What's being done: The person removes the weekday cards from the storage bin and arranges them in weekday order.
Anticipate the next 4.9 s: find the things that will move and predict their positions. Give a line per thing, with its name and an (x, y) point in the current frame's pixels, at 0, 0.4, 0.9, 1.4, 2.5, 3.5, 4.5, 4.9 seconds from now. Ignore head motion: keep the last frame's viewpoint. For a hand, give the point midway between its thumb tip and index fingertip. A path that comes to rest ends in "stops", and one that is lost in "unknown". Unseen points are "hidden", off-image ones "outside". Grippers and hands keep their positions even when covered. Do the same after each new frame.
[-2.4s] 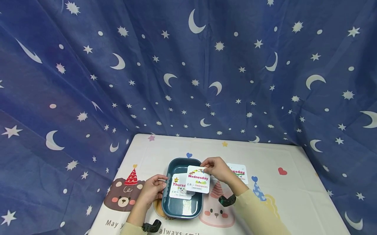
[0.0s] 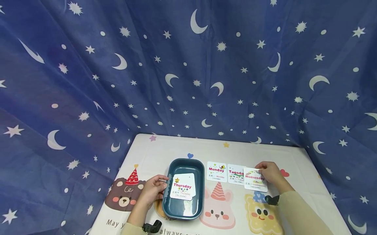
right hand: (258, 170) (262, 170) (263, 169) (262, 169) (261, 167) (245, 160) (220, 160) (211, 162)

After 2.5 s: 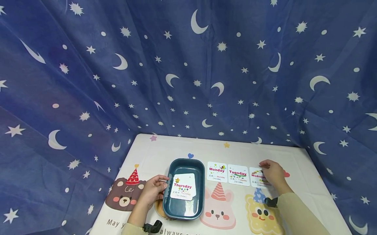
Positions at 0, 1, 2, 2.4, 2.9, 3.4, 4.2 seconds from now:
right hand: (261, 167) (246, 160) (220, 160) (211, 162) (199, 165) (190, 169) (179, 178)

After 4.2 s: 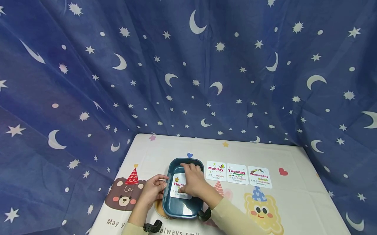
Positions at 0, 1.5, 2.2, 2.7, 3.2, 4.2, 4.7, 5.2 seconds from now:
Thursday card: (180, 187) (179, 187) (178, 186) (179, 187) (180, 189) (179, 186) (184, 183) (191, 180)
right hand: (179, 177) (182, 183) (180, 184) (181, 182) (180, 178) (180, 175) (185, 171) (194, 169)

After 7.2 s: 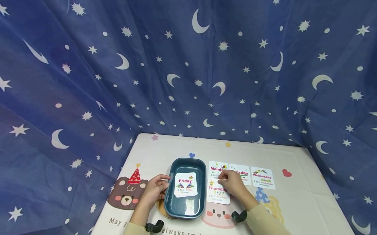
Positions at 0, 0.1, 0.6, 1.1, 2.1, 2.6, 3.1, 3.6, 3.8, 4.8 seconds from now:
right hand: (218, 181) (218, 181) (218, 183) (218, 183) (215, 172) (209, 169) (201, 171) (192, 171) (187, 172) (181, 180)

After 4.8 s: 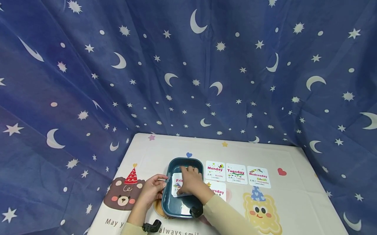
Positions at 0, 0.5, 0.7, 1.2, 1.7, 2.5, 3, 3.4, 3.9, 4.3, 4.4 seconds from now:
Friday card: (181, 184) (180, 184) (180, 184) (180, 184) (180, 183) (181, 180) (183, 179) (186, 178) (194, 177) (203, 178) (206, 179)
right hand: (178, 180) (180, 181) (180, 182) (181, 178) (180, 176) (183, 170) (185, 169) (189, 168) (196, 167) (206, 169) (208, 169)

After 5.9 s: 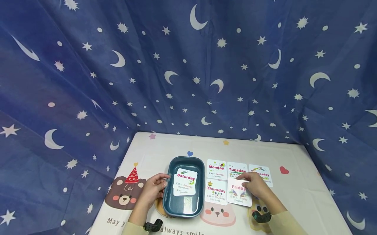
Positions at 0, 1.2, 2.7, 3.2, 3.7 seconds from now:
right hand: (239, 182) (240, 186) (243, 183) (238, 177) (232, 172)

